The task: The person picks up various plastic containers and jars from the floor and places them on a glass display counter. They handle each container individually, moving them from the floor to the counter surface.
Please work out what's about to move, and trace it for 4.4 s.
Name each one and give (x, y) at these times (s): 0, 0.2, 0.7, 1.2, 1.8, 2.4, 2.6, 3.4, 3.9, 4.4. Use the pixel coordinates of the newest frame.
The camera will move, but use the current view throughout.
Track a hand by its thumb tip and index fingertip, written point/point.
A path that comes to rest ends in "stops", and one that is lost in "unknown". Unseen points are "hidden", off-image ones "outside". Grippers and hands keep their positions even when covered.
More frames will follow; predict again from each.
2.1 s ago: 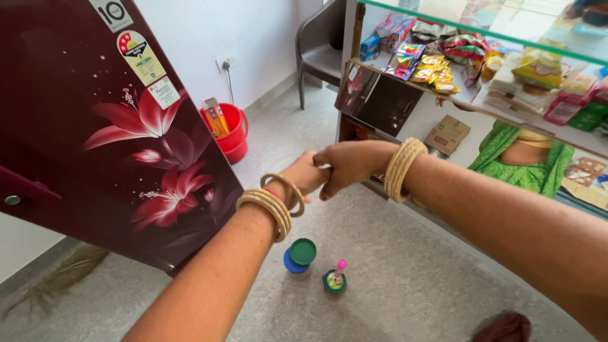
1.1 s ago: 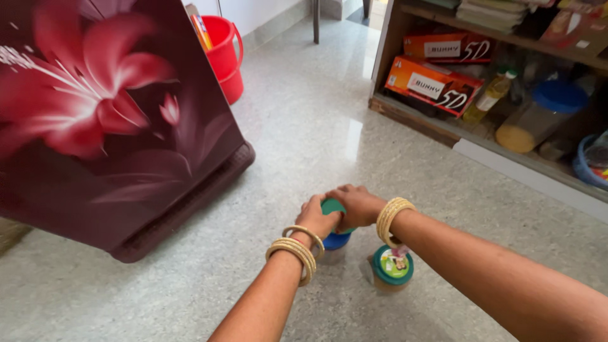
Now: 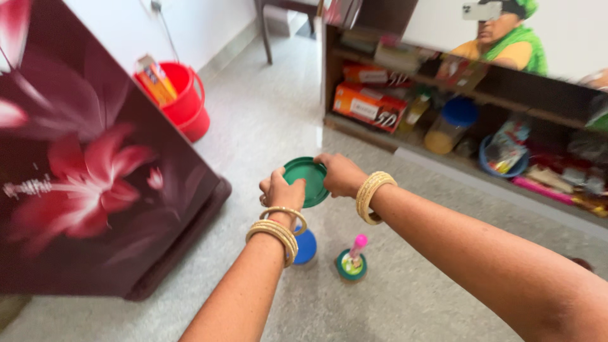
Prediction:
green plastic lid: (306, 181) (350, 108) outside outside outside outside outside outside stops
left hand: (304, 182)/(281, 169) (348, 111)/(316, 100) outside outside outside outside outside outside outside outside
right hand: (332, 182)/(317, 162) (380, 112)/(363, 87) outside outside outside outside outside outside outside outside

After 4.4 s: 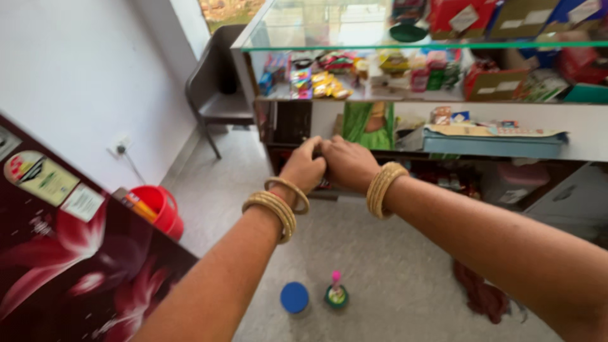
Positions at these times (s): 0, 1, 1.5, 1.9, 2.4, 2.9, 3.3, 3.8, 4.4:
tall candy jar with blue lid: (295, 299) (295, 299) (286, 292) (287, 290) (282, 290) (274, 254) (287, 214) (373, 129) (413, 14)
left hand: (323, 159)/(323, 140) (284, 287)/(279, 271) (289, 293)/(282, 278) (288, 289)/(281, 273) (275, 265)/(264, 256) (263, 228)/(258, 221) (273, 184)/(271, 177) (352, 81)/(344, 79) outside
right hand: (325, 168)/(320, 151) (283, 294)/(282, 277) (288, 317)/(282, 282) (287, 309)/(282, 277) (279, 294)/(274, 264) (269, 257)/(265, 225) (276, 223)/(279, 182) (360, 126)/(357, 71) outside

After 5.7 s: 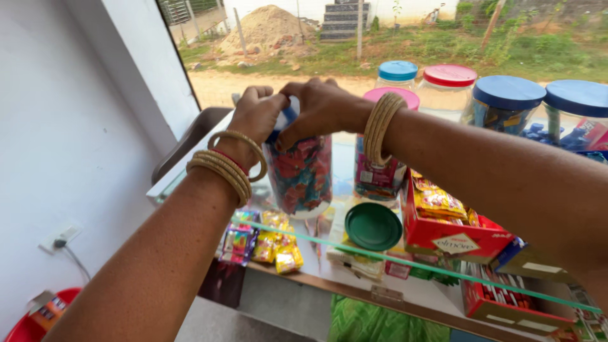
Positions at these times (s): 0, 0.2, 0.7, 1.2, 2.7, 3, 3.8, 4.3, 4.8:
tall candy jar with blue lid: (299, 161) (298, 149) (313, 123) (322, 126) (334, 115) (331, 113) (336, 108) stops
left hand: (285, 95)/(275, 92) (286, 93)/(278, 92) (310, 81)/(306, 78) (319, 88)/(321, 77) (334, 80)/(318, 68) (329, 81)/(315, 69) (323, 107)/(307, 89) (334, 158)/(326, 146) (358, 292)/(360, 277)
right hand: (285, 146)/(284, 101) (285, 141)/(283, 98) (306, 116)/(307, 78) (311, 119)/(320, 80) (337, 111)/(325, 77) (335, 109)/(323, 77) (323, 131)/(310, 96) (343, 205)/(331, 162) outside/(350, 318)

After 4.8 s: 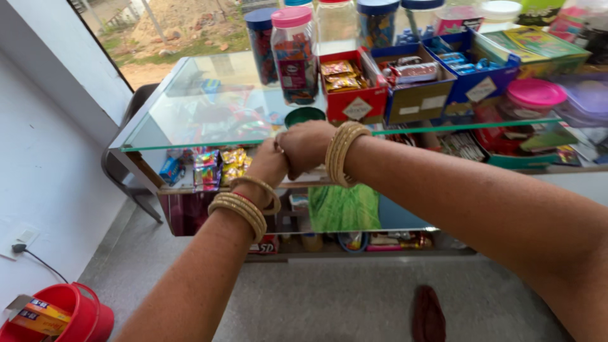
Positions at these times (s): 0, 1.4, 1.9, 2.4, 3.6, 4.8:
small tube with pink cap: hidden hidden hidden outside (342, 339) (533, 102)
left hand: (292, 147)/(294, 142) (315, 296)/(313, 285) outside outside (327, 279)/(325, 264) (514, 97)/(511, 90)
right hand: (295, 181)/(288, 153) outside/(314, 313) outside outside (328, 293)/(330, 280) (503, 109)/(505, 93)

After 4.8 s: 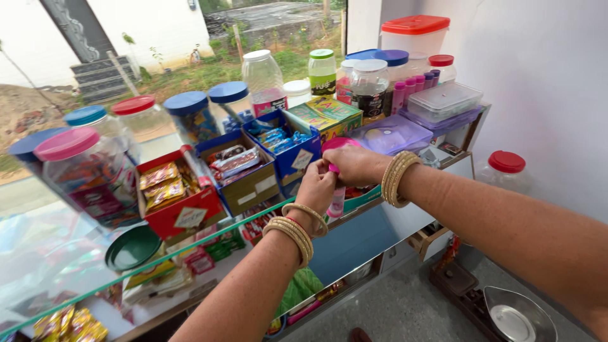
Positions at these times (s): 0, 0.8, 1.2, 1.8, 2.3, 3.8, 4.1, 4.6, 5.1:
small tube with pink cap: (336, 193) (406, 91) (402, 86) (397, 95) (395, 93) (400, 87) stops
left hand: (335, 168)/(333, 160) (404, 74)/(397, 70) (399, 80)/(397, 75) (396, 97)/(391, 92) (396, 100)/(389, 93) (266, 205)/(266, 192) (217, 257)/(218, 240) outside outside
right hand: (330, 183)/(327, 167) (407, 76)/(401, 68) (400, 73)/(392, 69) (394, 90)/(387, 85) (398, 88)/(392, 80) (268, 217)/(263, 207) (219, 272)/(224, 259) outside outside

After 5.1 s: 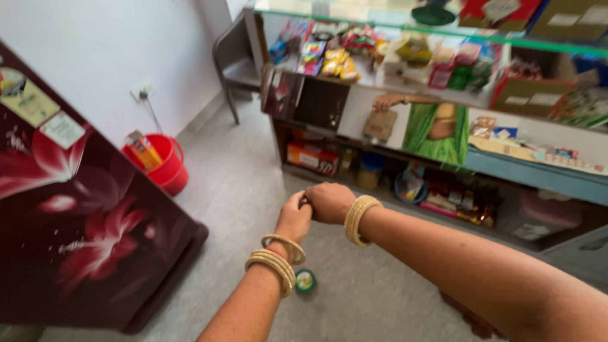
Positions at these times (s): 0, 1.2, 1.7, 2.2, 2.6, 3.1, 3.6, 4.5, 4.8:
short jar with teal labelled lid: (305, 282) (293, 282) (305, 284) (355, 231) (478, 171) outside outside outside outside
left hand: (309, 201)/(311, 190) (291, 284)/(286, 272) (301, 279)/(297, 269) (346, 223)/(339, 212) (467, 154)/(446, 142) outside/(576, 85) outside/(589, 47) outside outside
right hand: (309, 209)/(311, 205) (293, 295)/(284, 273) (303, 291)/(294, 271) (354, 240)/(342, 208) (488, 180)/(468, 130) outside/(602, 61) outside outside outside

